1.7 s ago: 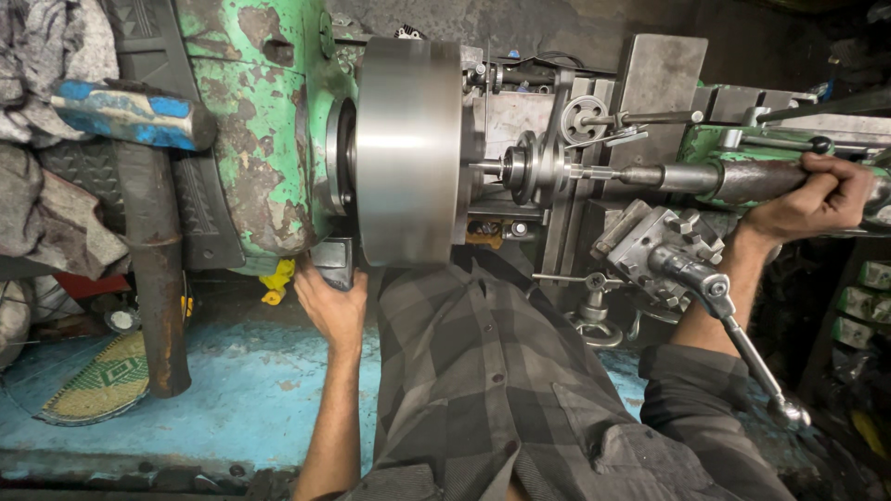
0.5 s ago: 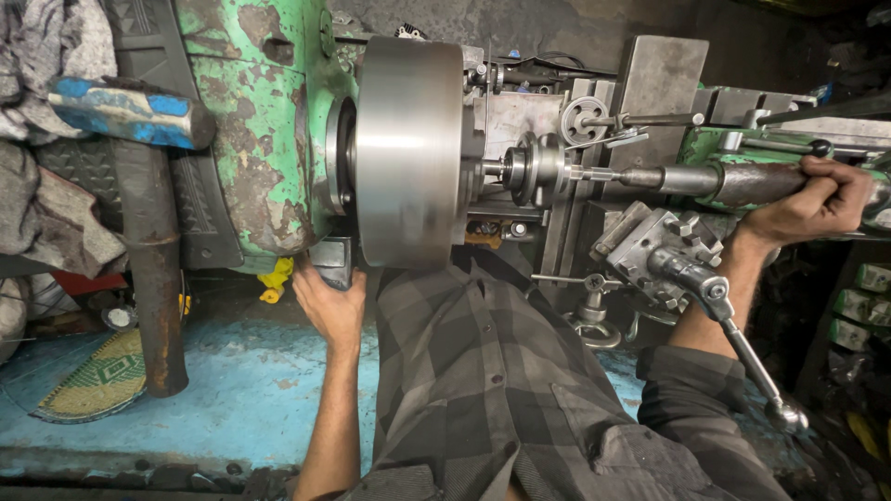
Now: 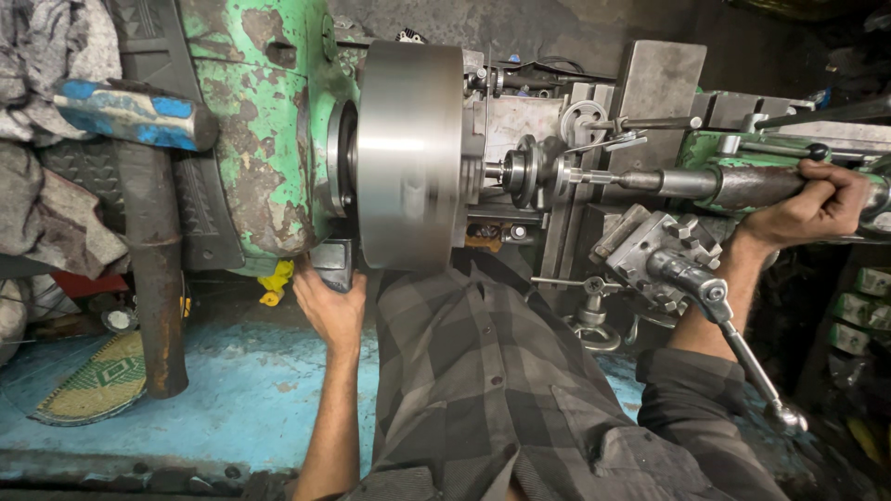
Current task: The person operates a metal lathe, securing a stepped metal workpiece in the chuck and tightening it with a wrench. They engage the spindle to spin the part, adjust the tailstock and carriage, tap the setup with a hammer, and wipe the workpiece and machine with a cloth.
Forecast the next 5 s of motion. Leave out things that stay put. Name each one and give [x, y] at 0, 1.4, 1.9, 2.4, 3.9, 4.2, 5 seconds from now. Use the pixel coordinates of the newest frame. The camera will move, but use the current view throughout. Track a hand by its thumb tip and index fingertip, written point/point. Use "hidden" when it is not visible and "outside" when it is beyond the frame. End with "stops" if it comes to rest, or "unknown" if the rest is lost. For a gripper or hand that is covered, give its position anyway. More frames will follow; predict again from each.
steel T-handle chuck key: hidden hidden hidden hidden [467, 275] [483, 265] [452, 251]
large round steel lathe chuck: [414, 156] [414, 156] [416, 147] [433, 124] [455, 102] [450, 104] [412, 162]
switch lever with black knob: [334, 287] [334, 285] [331, 317] stops
left hand: [356, 273]/[300, 251] [356, 270]/[309, 253] [372, 241]/[380, 227] [390, 227]/[393, 198] outside outside [326, 271]/[369, 262]
right hand: [822, 181]/[809, 172] [822, 180]/[811, 172] [819, 171]/[808, 162] [831, 199]/[818, 193] [451, 285]/[448, 272] [498, 280]/[482, 281] [508, 271]/[452, 226]

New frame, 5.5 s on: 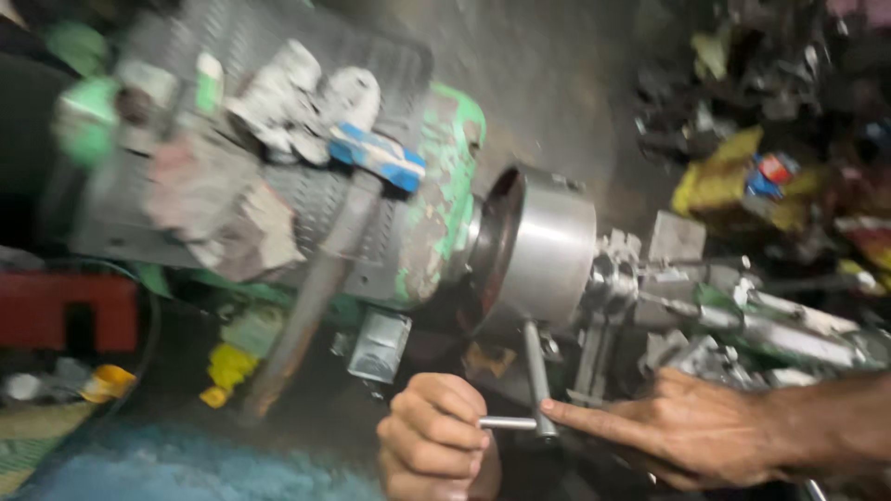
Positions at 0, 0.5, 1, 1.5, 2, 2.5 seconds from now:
steel T-handle chuck key: [539, 390] [557, 436] [564, 441] [533, 399] [699, 476] [798, 483]
switch lever with black knob: [378, 393] [378, 393] [378, 393] [364, 372] [355, 357] [326, 356]
left hand: [448, 495]/[459, 481] outside [467, 483]/[479, 483] [462, 432]/[483, 443] [380, 352]/[341, 327] [350, 339]/[315, 327]
right hand: [661, 457]/[564, 397] outside/[596, 468] outside/[614, 486] [601, 476]/[539, 417] outside [776, 494]/outside

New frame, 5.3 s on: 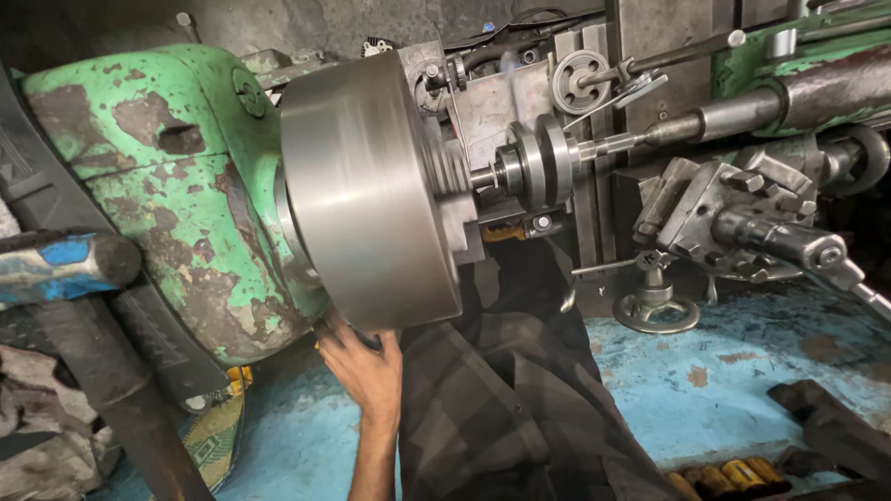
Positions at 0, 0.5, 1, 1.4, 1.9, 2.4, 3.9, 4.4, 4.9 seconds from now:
steel T-handle chuck key: hidden outside [890, 259] [883, 262] [883, 258] [880, 231] hidden [559, 198] [562, 214]
switch lever with black knob: [359, 338] [358, 330] [360, 362] stops
left hand: [384, 322]/[330, 310] [379, 317]/[321, 302] [435, 295]/[410, 279] [472, 281]/[476, 276] [492, 228]/[490, 212] [485, 235]/[497, 225] [448, 196]/[459, 180] [429, 213]/[442, 195] [434, 202]/[445, 185]

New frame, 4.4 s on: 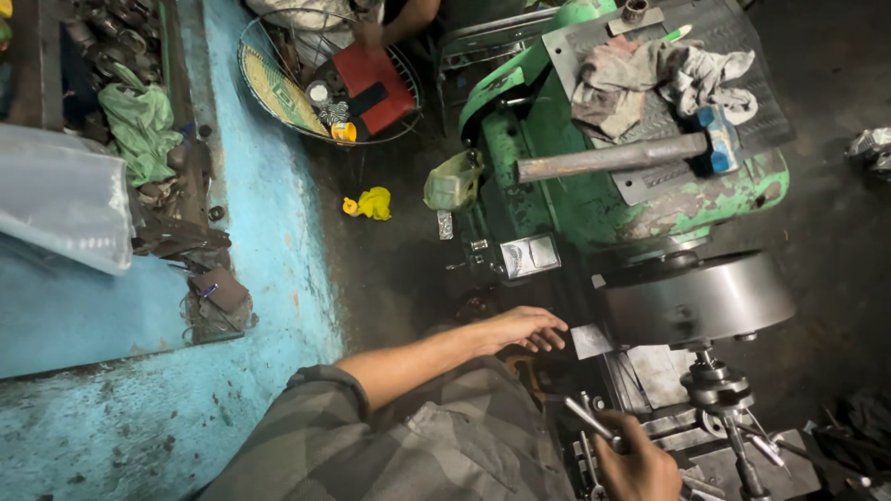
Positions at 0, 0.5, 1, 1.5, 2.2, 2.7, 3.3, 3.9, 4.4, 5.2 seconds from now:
steel T-handle chuck key: [601, 426] [578, 432] [567, 429] [566, 419] [564, 430] [557, 417] [543, 406] [544, 421] outside outside
switch lever with black knob: [451, 267] [451, 267] [451, 267] [451, 267] [451, 267] [451, 267] [451, 267] [465, 244] [476, 228] [479, 257]
left hand: [555, 321]/[564, 330] [562, 324]/[571, 332] [558, 319]/[567, 327] [556, 316]/[566, 324] [541, 323]/[549, 330] [547, 334]/[557, 340] [541, 327]/[547, 334] [511, 268]/[501, 231] [484, 233]/[472, 221] [464, 277]/[482, 231]
right hand: [592, 431]/[607, 414] [564, 436]/[578, 422] [556, 434]/[570, 419] [555, 426]/[567, 411] [552, 431]/[562, 420] [554, 424]/[559, 410] [544, 415]/[544, 396] [529, 427]/[543, 417] outside outside

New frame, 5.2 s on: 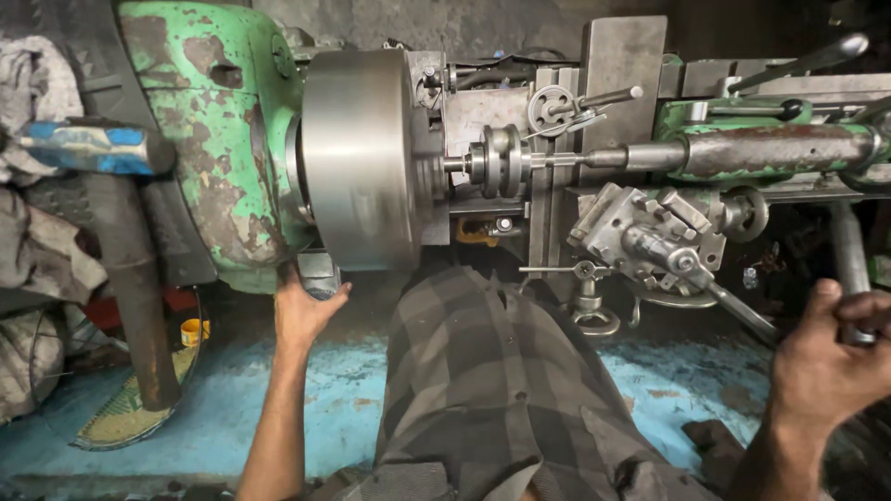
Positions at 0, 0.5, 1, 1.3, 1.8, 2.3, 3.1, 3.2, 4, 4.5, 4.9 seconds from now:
steel T-handle chuck key: [852, 271] [845, 278] [797, 270] [782, 258] [782, 244] [778, 236] [809, 238] [810, 240] [826, 276] [835, 281] [836, 281]
switch lever with black knob: [317, 291] [331, 292] [325, 320] [325, 320] [325, 320] [325, 320] [325, 320] [325, 320] [315, 294] [297, 292] [297, 291]
smudged white sheet: [484, 117] [484, 117] [466, 129] [464, 125] [466, 126] [441, 172] [444, 164] [446, 148] [443, 131] stops
left hand: [347, 286]/[298, 253] [357, 285]/[322, 273] [462, 206]/[445, 180] [458, 174]/[447, 164] [463, 155]/[462, 155] [426, 183]/[436, 178] [452, 172]/[460, 161] [455, 173]/[467, 161] [324, 276]/[299, 271] [323, 279]/[292, 266] [330, 283]/[294, 268]
right hand: [819, 313]/[825, 332] [817, 307]/[825, 328] [786, 292]/[796, 295] [771, 273]/[780, 275] [766, 258]/[778, 256] [770, 255]/[782, 252] [794, 269]/[805, 268] [795, 271]/[806, 269] [807, 302]/[811, 309] [812, 312]/[811, 317] [812, 312]/[810, 316]

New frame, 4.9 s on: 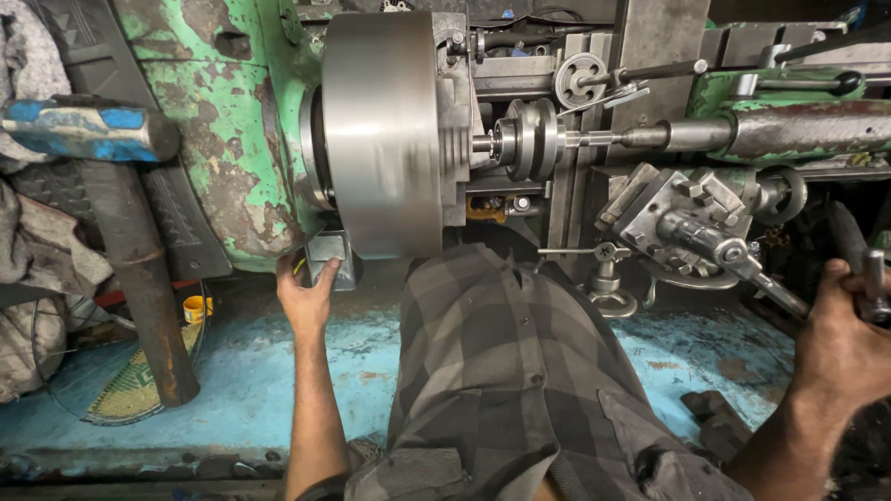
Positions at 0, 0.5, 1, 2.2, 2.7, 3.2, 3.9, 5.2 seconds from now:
steel T-handle chuck key: [860, 262] [862, 256] [861, 255] [829, 259] [814, 271] [819, 269] [815, 268] [533, 315]
switch lever with black knob: [303, 271] [304, 276] [306, 277] [338, 307] stops
smudged white sheet: [459, 97] [459, 97] [459, 97] [459, 97] [457, 119] [462, 110] [485, 100] [502, 92]
left hand: [335, 261]/[297, 246] [348, 266]/[300, 240] [354, 268]/[303, 236] [405, 260]/[400, 241] [448, 183]/[463, 191] [457, 178]/[459, 186] [508, 185]/[508, 203] [475, 355]/[504, 302]
right hand: [833, 293]/[830, 296] [837, 281]/[834, 289] [835, 288]/[834, 293] [814, 282]/[825, 283] [810, 294]/[815, 294] [813, 293]/[821, 293] [811, 290]/[819, 289] [515, 349]/[474, 316]

